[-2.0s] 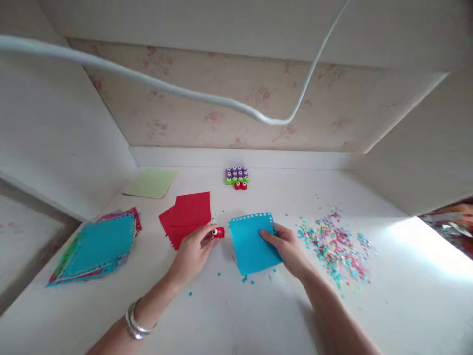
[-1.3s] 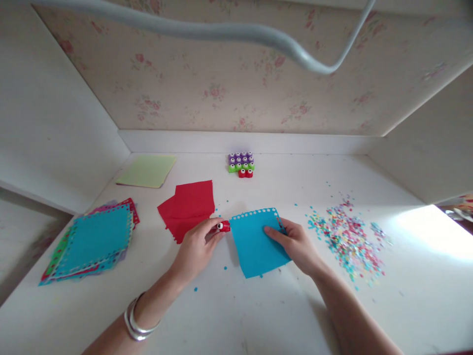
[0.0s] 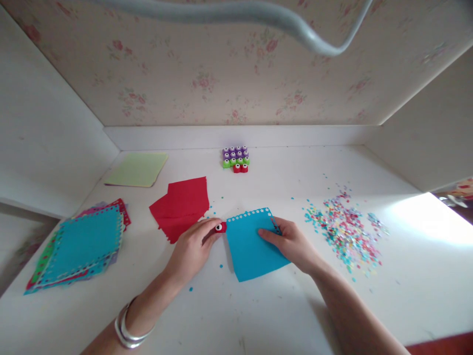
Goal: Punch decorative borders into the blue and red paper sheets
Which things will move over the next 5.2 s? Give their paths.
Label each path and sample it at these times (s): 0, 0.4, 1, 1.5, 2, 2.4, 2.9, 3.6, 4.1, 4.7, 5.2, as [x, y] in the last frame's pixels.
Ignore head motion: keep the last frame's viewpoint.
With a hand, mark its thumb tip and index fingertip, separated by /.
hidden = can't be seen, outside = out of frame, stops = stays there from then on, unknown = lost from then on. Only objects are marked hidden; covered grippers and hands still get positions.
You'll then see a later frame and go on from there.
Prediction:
left hand: [219, 234]/[224, 222] [220, 233]/[224, 220] [221, 233]/[224, 220] [223, 235]/[224, 221] [223, 236]/[223, 223] [221, 235]/[223, 223] [221, 232]/[221, 221] [233, 218]/[227, 230] [226, 224]/[227, 226] stops
right hand: [260, 230]/[258, 230] [260, 230]/[262, 234] [260, 228]/[268, 236] [258, 231]/[256, 231] [252, 242]/[248, 220] [247, 247]/[239, 229] [247, 246]/[239, 229] stops

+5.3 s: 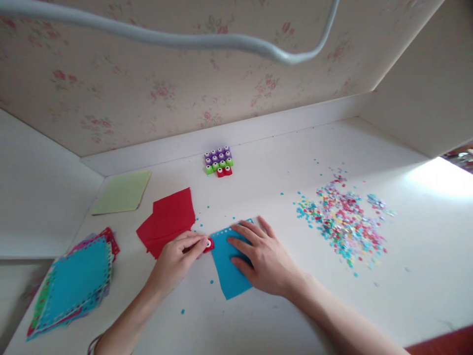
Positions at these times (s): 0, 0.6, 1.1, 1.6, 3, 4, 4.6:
red craft punch: [208, 245] [210, 245] [209, 244] [210, 245] [189, 255] [272, 230] [279, 190]
left hand: [205, 240]/[212, 239] [207, 240]/[212, 241] [208, 239]/[212, 240] [212, 238]/[211, 241] [191, 259]/[192, 248] [228, 295]/[238, 287] [228, 281]/[241, 270]
right hand: [234, 258]/[226, 242] [233, 258]/[225, 241] [234, 259]/[226, 242] [234, 259]/[226, 242] [232, 262]/[225, 245] [279, 233]/[275, 221] [276, 186]/[280, 174]

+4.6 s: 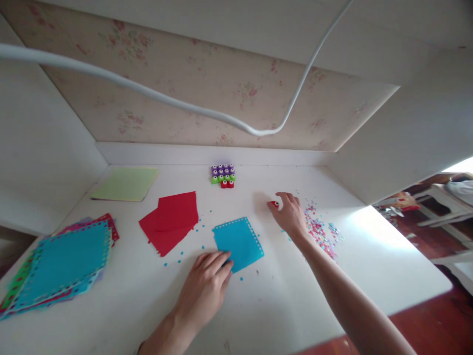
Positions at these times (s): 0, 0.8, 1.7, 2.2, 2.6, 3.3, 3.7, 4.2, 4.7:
blue paper sheet: [238, 245] [239, 245] [246, 250] [246, 249] [245, 251] stops
red craft punch: [224, 184] [217, 192] [212, 244] [212, 245] [213, 245] stops
left hand: [228, 270]/[238, 263] [212, 256]/[218, 250] [212, 248]/[215, 238] [211, 248]/[212, 238] [211, 249]/[213, 238] [212, 248]/[217, 237] stops
right hand: [270, 202]/[274, 194] [220, 193]/[217, 189] [248, 241]/[252, 225] [252, 226]/[251, 228] stops

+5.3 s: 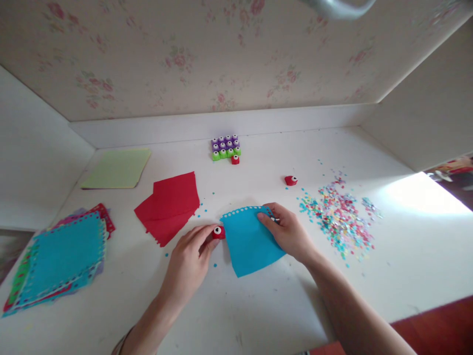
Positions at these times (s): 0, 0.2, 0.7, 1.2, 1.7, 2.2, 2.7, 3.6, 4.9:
blue paper sheet: [253, 241] [251, 240] [253, 239] [255, 244] [257, 246] [262, 245] [260, 245] [261, 245] [265, 255]
left hand: [216, 240]/[218, 225] [215, 238]/[217, 224] [214, 237]/[216, 224] [216, 239]/[220, 226] [214, 239]/[218, 227] [208, 241]/[215, 229] [213, 241]/[219, 230] [215, 242]/[220, 229] [216, 245]/[227, 233]
right hand: [260, 213]/[258, 214] [260, 214]/[258, 215] [261, 214]/[257, 213] [255, 230]/[251, 223] [259, 228]/[248, 226] [264, 227]/[262, 232] [262, 226]/[255, 227] [261, 226]/[255, 226] [262, 239]/[252, 234]

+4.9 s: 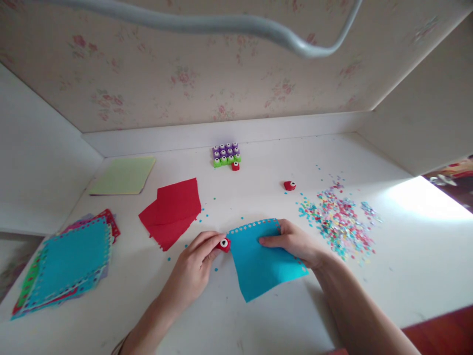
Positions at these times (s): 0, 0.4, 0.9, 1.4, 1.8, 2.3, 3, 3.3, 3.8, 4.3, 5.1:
blue paper sheet: [265, 257] [262, 254] [259, 247] [259, 245] [256, 254] [263, 253] [238, 236] [217, 213] [203, 210] stops
red craft punch: [223, 244] [223, 241] [219, 238] [221, 241] [219, 239] [219, 239] [222, 245] [223, 248] [224, 246] [231, 241] [233, 236]
left hand: [217, 248]/[227, 236] [217, 246]/[224, 234] [216, 243]/[221, 231] [218, 246]/[224, 234] [216, 245]/[221, 233] [218, 246]/[220, 233] [232, 227]/[233, 226] [211, 221]/[212, 221] [202, 221]/[201, 208] [216, 231]/[210, 214] [216, 236]/[220, 231]
right hand: [261, 241]/[252, 238] [258, 240]/[249, 237] [255, 239]/[247, 233] [256, 239]/[247, 230] [255, 246]/[246, 230] [261, 243]/[253, 220] [236, 218]/[216, 207] [237, 213]/[229, 196] [219, 249]/[229, 241] [233, 247]/[226, 237] [232, 245]/[237, 231]

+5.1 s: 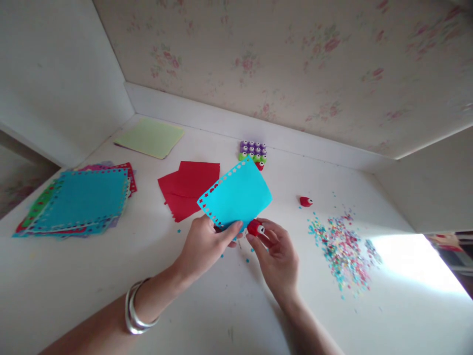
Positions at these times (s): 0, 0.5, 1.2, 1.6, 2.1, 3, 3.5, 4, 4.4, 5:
blue paper sheet: [236, 194] [238, 196] [238, 197] [239, 198] [242, 202] [242, 203] [253, 216] [252, 223] stops
red craft punch: [256, 228] [257, 226] [254, 228] [253, 228] [253, 227] [244, 230] [250, 246] [247, 250] [247, 250] [245, 246]
left hand: [242, 223]/[242, 219] [242, 224]/[240, 226] [241, 224]/[238, 231] [240, 223]/[236, 232] [241, 225]/[235, 239] [239, 217]/[242, 222] [246, 233]/[245, 229] [237, 234]/[239, 233] [235, 233]/[240, 231] [248, 258]/[242, 240]
right hand: [251, 237]/[260, 225] [254, 235]/[260, 226] [253, 237]/[257, 230] [255, 238]/[255, 233] [253, 237]/[256, 228] [248, 240]/[248, 232] [247, 251]/[247, 241] [254, 252]/[245, 243] [254, 250]/[245, 242] [263, 249]/[255, 233]

